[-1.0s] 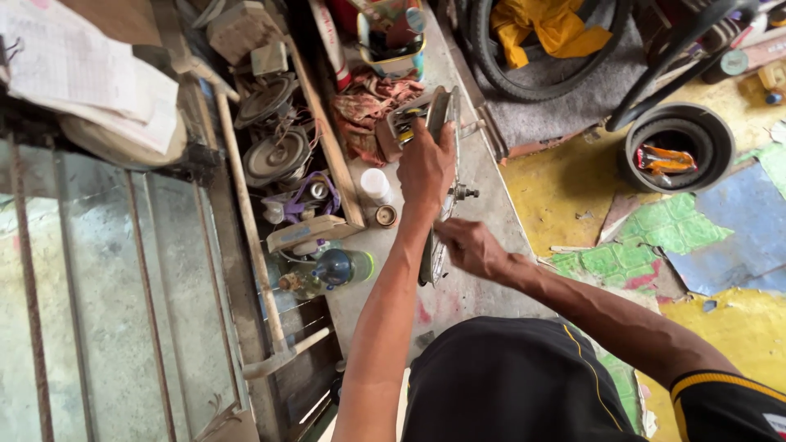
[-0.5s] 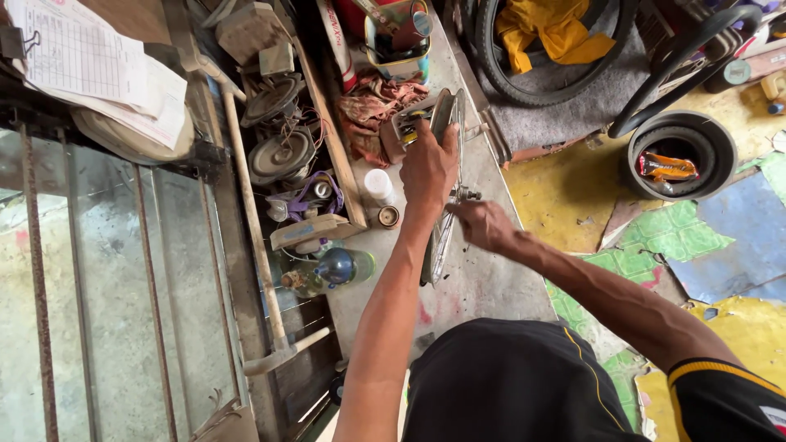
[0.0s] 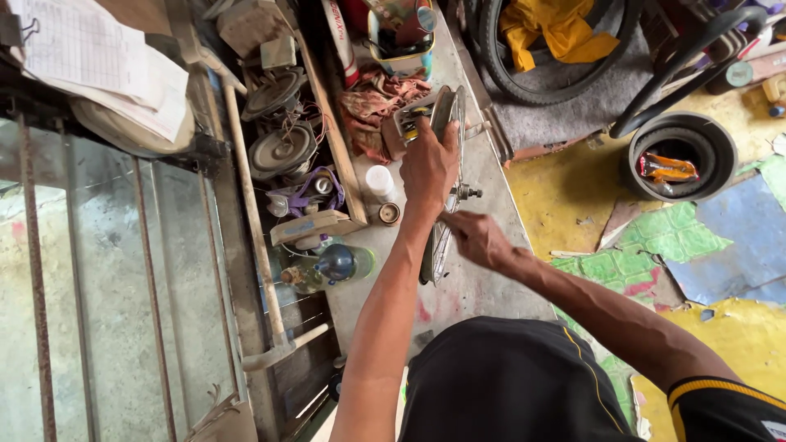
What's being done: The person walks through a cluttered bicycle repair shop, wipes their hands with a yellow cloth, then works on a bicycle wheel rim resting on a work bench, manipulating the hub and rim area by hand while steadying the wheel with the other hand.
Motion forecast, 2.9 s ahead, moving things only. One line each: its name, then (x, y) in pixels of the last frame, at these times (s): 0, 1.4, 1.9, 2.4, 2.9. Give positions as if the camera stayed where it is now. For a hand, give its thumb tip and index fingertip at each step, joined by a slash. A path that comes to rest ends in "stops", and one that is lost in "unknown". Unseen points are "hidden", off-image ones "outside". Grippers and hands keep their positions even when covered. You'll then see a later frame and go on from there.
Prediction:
right hand: (460, 227)/(442, 220) (469, 206)/(449, 197) (457, 236)/(444, 233) (472, 208)/(452, 199) (453, 239)/(444, 243)

